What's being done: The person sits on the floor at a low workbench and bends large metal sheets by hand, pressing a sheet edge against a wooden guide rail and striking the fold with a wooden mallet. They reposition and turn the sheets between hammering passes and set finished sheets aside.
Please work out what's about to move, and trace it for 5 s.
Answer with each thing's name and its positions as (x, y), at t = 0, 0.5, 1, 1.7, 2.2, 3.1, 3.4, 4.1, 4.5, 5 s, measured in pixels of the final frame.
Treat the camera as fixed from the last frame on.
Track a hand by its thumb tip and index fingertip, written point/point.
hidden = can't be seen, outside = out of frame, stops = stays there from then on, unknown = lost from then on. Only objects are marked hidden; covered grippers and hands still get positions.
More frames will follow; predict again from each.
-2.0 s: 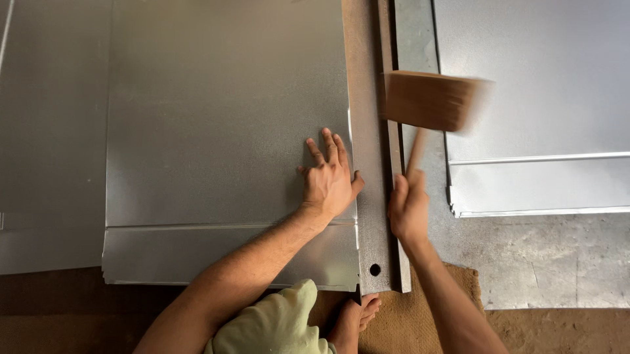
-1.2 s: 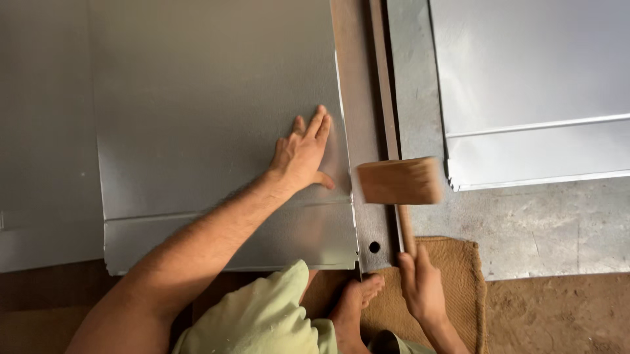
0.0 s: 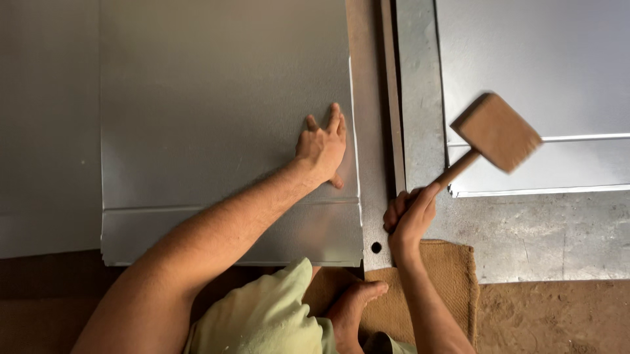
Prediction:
wooden mallet: (495, 133) (469, 115) (420, 153) (397, 196) (425, 193) (468, 194) (459, 196) (452, 197) (433, 165) (423, 144)
large creased metal sheet: (228, 118) (224, 119) (225, 137) (221, 137) (226, 145) (225, 148) (222, 143) (230, 167) (231, 151) (232, 152)
left hand: (337, 193)/(338, 113) (346, 191)/(347, 112) (355, 231)/(346, 151) (350, 223)/(347, 144) (349, 224)/(348, 140) (350, 217)/(343, 141) (352, 217)/(343, 139) (358, 221)/(349, 142) stops
right hand: (431, 185)/(408, 206) (427, 172)/(406, 196) (426, 249)/(426, 257) (413, 286)/(425, 287) (409, 263)/(420, 256) (439, 256)/(417, 273) (433, 266)/(408, 278) (420, 257)/(404, 277) (429, 232)/(408, 255) (412, 205)/(404, 228)

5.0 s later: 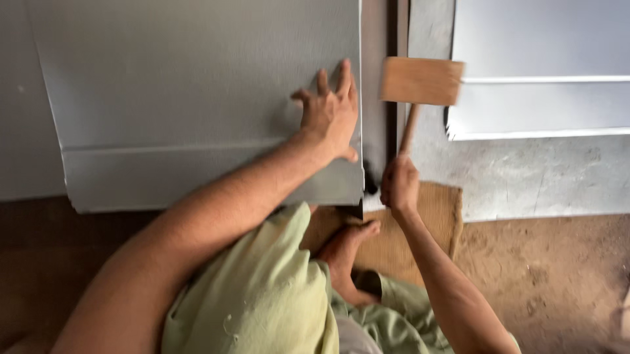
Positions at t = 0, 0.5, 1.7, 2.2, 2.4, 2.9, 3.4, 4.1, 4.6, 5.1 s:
wooden mallet: (422, 82) (427, 93) (399, 35) outside outside outside outside outside outside outside
large creased metal sheet: (207, 84) (204, 77) (193, 13) (188, 11) (192, 6) (194, 8) (193, 4) outside outside outside
left hand: (350, 166)/(347, 79) (351, 159)/(350, 73) (373, 6)/outside outside outside outside outside outside outside outside
right hand: (405, 148)/(394, 172) (402, 160)/(389, 186) (384, 114)/(394, 127) (391, 43)/(387, 67) outside outside outside outside (328, 6)/(350, 8) (328, 10)/(349, 20)

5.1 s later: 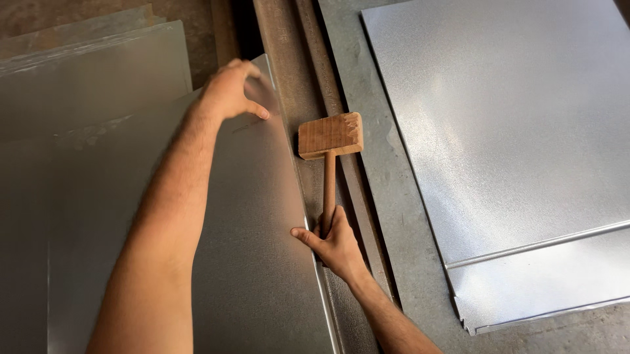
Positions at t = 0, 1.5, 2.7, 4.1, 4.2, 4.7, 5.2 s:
wooden mallet: (331, 136) (374, 112) (320, 105) (383, 233) (427, 225) (404, 201) (388, 170)
large creased metal sheet: (207, 246) (178, 251) (174, 253) (174, 282) (175, 287) (185, 282) (188, 280)
left hand: (268, 118)/(260, 71) (298, 196)/(276, 120) (296, 202)/(275, 123) (290, 192)/(269, 118) (292, 188)/(270, 120) (293, 180)/(278, 125) (306, 165)/(271, 123)
right hand: (295, 233)/(321, 226) (371, 225)/(375, 241) (349, 179)/(348, 199) (387, 310)/(380, 334) (414, 305)/(395, 330) (401, 273)/(383, 305) (398, 241)/(376, 271)

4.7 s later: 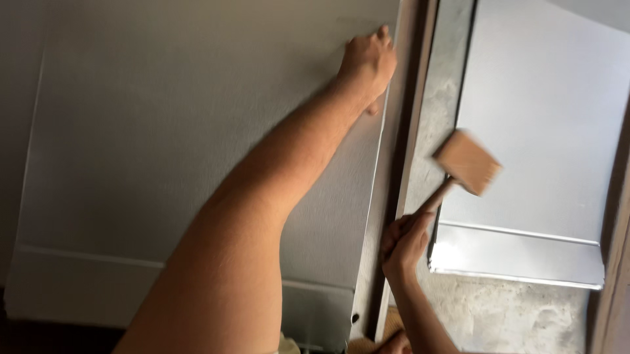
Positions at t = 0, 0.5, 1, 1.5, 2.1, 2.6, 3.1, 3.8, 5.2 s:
wooden mallet: (467, 161) (464, 130) (452, 87) (441, 45) (484, 18) outside (405, 145) (408, 179) (409, 302)
large creased metal sheet: (202, 148) (204, 148) (204, 150) (203, 142) (217, 135) (215, 128) (209, 126) (217, 154) (291, 179)
left hand: (357, 98)/(375, 34) (379, 90)/(366, 27) (383, 52)/(372, 28) (361, 95)/(372, 33) (362, 92)/(372, 47) (358, 83)/(376, 41) (358, 101)/(355, 91) (358, 228)/(344, 168) (90, 185)/(72, 187)
right hand: (430, 215)/(400, 234) (437, 191)/(403, 207) (431, 147)/(406, 176) (428, 106)/(407, 136) (454, 73)/(421, 103) (460, 34)/(428, 67) (387, 212)/(382, 222) (396, 255)/(403, 263) (352, 345)/(352, 334)

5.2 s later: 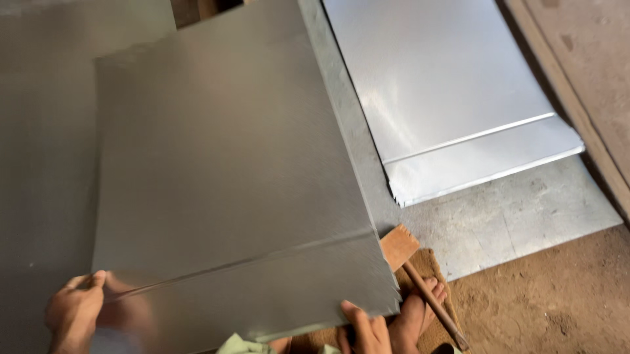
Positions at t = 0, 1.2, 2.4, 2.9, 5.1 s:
large creased metal sheet: (231, 187) (445, 74) (416, 119) stops
large creased metal sheet: (47, 182) (47, 182) (76, 205) (76, 161) (242, 157)
left hand: (101, 270)/(90, 280) (296, 183)/(296, 169) (171, 265)/(178, 270) (60, 298)/(83, 292) (24, 303)/(10, 307)
right hand: (349, 303)/(349, 295) (452, 161)/(444, 172) (220, 240)/(218, 244) (177, 237)/(183, 239) unknown

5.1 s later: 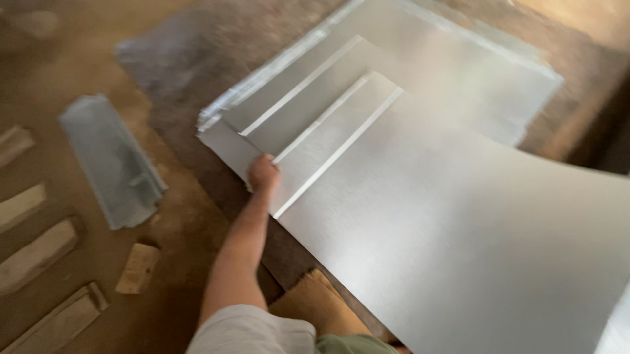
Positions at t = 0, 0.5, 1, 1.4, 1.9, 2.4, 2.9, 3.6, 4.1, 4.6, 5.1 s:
large creased metal sheet: (443, 226) (443, 211) (416, 203) (411, 193) (422, 221) (425, 225) (434, 219) (436, 232) (462, 203) (460, 203) (463, 196)
left hand: (275, 163)/(270, 158) (345, 164)/(331, 146) (529, 338)/(554, 334) (522, 328)/(531, 325) (521, 325)/(528, 322) (521, 329)/(525, 322) (518, 323)/(524, 321) (512, 327)/(517, 321) (515, 313)/(518, 308) (560, 304)/(548, 301) (555, 304)/(546, 297)

